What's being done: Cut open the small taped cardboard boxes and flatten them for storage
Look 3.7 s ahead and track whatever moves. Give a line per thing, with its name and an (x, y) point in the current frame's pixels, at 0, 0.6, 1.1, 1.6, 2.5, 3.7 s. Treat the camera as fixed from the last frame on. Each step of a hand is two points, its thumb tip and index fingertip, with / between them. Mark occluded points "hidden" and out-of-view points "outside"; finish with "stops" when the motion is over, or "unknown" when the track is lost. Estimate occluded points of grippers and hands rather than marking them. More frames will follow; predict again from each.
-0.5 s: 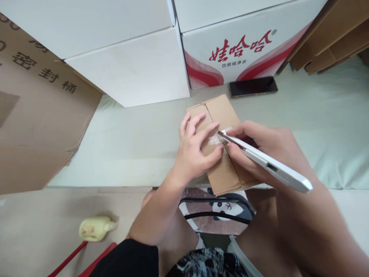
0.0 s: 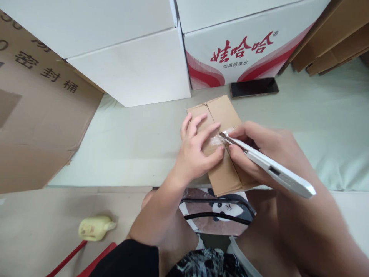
white utility knife: (266, 163) (267, 166) (266, 170) (268, 174) (294, 176) (301, 171)
right hand: (233, 147)/(229, 144) (233, 149)/(229, 145) (234, 151)/(231, 148) (236, 153)/(234, 152) (242, 153)/(237, 155) (246, 151)/(240, 150)

